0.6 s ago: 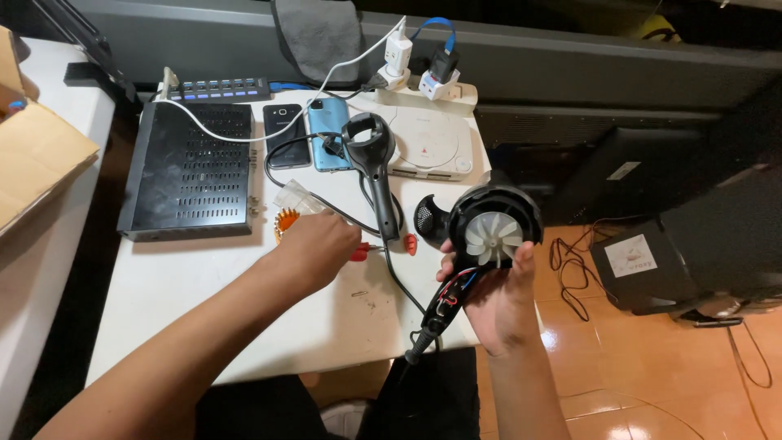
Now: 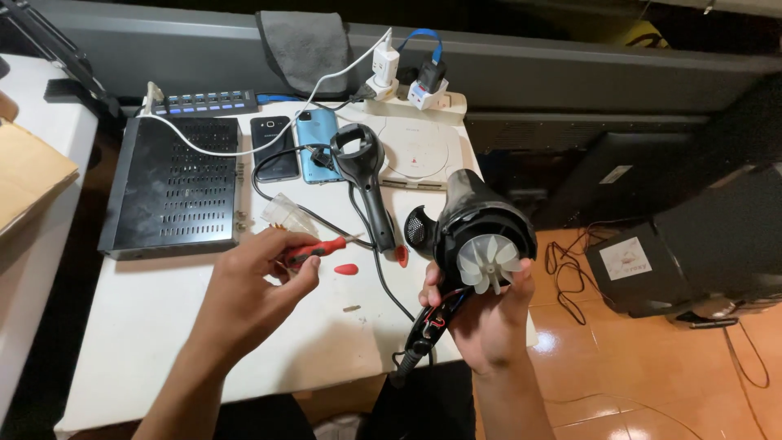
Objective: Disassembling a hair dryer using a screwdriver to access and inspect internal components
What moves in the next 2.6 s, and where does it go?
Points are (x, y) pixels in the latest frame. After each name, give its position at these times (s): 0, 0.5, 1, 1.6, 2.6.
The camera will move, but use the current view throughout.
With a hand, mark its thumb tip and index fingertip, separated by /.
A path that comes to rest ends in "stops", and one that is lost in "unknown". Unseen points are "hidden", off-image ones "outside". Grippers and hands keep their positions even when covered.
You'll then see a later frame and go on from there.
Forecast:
opened black hair dryer with white fan: (479, 251) (465, 260) (464, 255) (458, 253) (446, 257)
red and black screwdriver: (319, 249) (363, 294) (400, 299) (399, 295) (396, 293)
left hand: (317, 263)/(320, 252) (368, 307)/(369, 278) (416, 305)/(404, 279) (413, 304)/(401, 274) (393, 304)/(419, 292)
right hand: (531, 264)/(457, 252) (514, 278)/(435, 271) (505, 275)/(448, 256) (496, 276)/(432, 253) (476, 292)/(425, 269)

